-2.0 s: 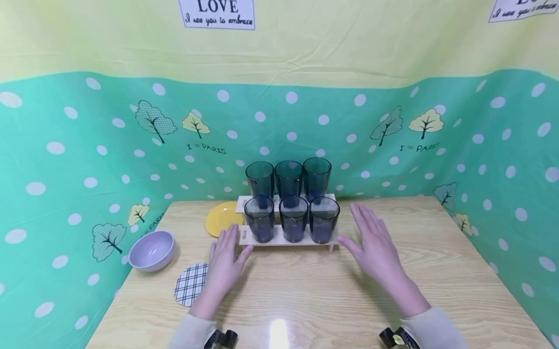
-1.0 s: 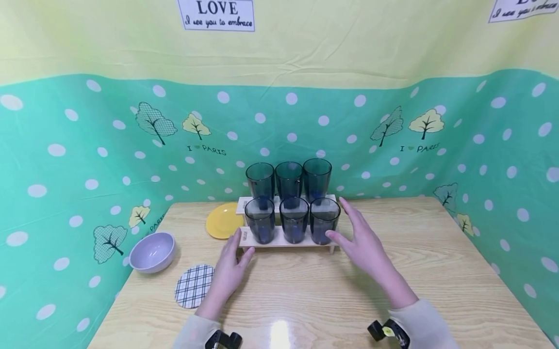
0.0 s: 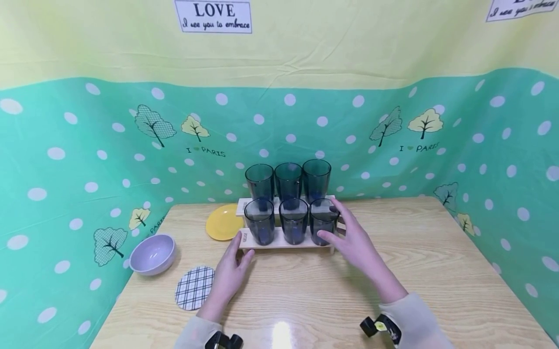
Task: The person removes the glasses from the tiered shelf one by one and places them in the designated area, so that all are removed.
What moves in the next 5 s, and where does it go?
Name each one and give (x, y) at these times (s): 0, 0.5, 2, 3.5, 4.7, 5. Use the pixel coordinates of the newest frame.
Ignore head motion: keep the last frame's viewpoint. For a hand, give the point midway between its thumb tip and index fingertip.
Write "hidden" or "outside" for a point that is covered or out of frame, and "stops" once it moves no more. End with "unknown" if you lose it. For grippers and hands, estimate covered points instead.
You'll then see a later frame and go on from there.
dark gray glass: (323, 222) (323, 222) (335, 218) (357, 206) (356, 212) (356, 211)
right hand: (322, 214) (322, 214) (336, 208) (360, 197) (358, 202) (358, 202)

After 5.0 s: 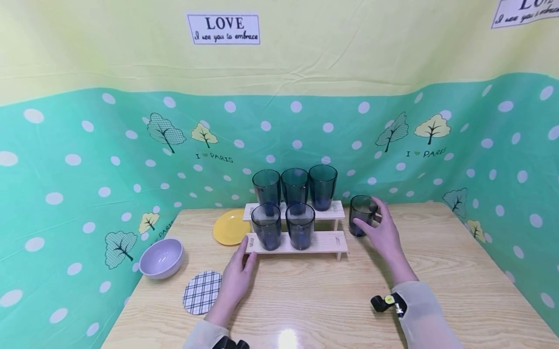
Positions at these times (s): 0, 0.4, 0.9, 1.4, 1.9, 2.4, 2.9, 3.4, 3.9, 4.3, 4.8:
dark gray glass: (300, 227) (300, 227) (300, 227) (300, 227) (300, 227) (300, 227) (300, 226) (301, 227) (301, 227) (303, 227) (321, 225)
right hand: (364, 208) (367, 202) (351, 193) (322, 199) (305, 211) (298, 218) (298, 219) (298, 219) (298, 219) (300, 219) (320, 217)

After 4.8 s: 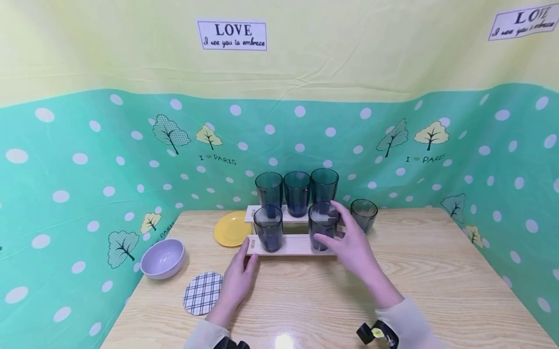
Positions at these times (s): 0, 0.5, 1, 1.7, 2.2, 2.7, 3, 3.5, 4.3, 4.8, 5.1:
dark gray glass: (322, 227) (354, 227) (383, 226) (398, 222) (395, 221) (392, 222) stops
right hand: (322, 219) (354, 218) (383, 217) (400, 211) (398, 210) (394, 212) (394, 212) (393, 212) (377, 201) (338, 205) (310, 210)

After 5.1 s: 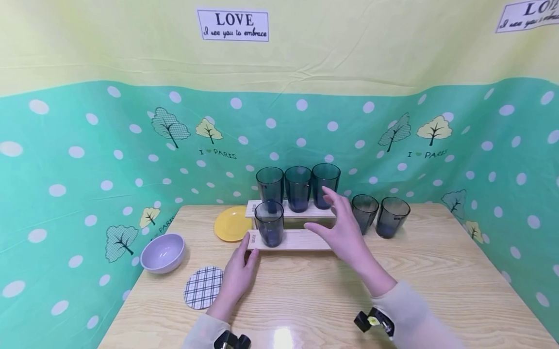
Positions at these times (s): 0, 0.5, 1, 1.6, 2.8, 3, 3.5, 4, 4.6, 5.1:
dark gray glass: (270, 223) (270, 223) (270, 223) (270, 224) (270, 224) (271, 225) (283, 226) (309, 228) (347, 229) (378, 230)
right hand: (312, 206) (283, 213) (269, 216) (266, 217) (266, 217) (267, 218) (280, 221) (307, 223) (346, 223) (379, 221)

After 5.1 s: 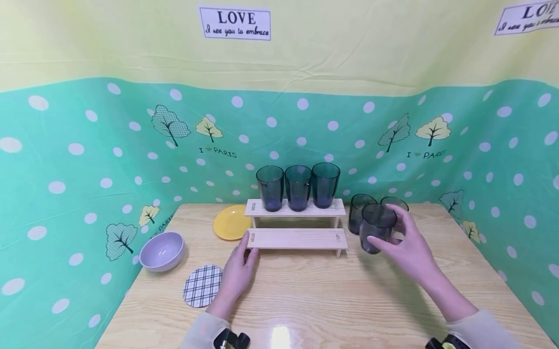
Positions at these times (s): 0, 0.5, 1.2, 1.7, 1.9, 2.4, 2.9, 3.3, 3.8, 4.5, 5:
dark gray glass: (377, 229) (407, 226) (426, 218) (424, 219) stops
right hand: (378, 221) (409, 218) (432, 208) (431, 209) (429, 209) (427, 212) (426, 212) (428, 212) (415, 190) (364, 175) (337, 172)

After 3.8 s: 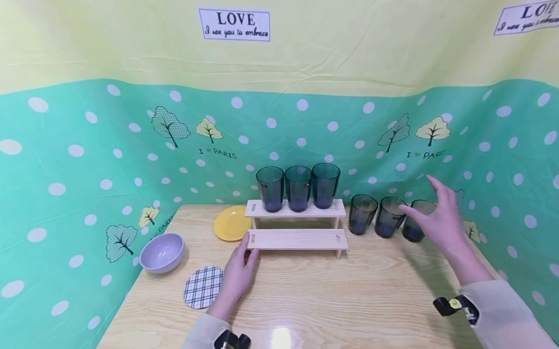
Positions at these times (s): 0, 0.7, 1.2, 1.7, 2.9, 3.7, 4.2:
dark gray glass: (325, 185) (325, 185) (325, 185) (326, 186) (325, 186) (341, 191) (356, 200)
right hand: (416, 190) (364, 175) (337, 172) (326, 173) (327, 175) (340, 180) (356, 190)

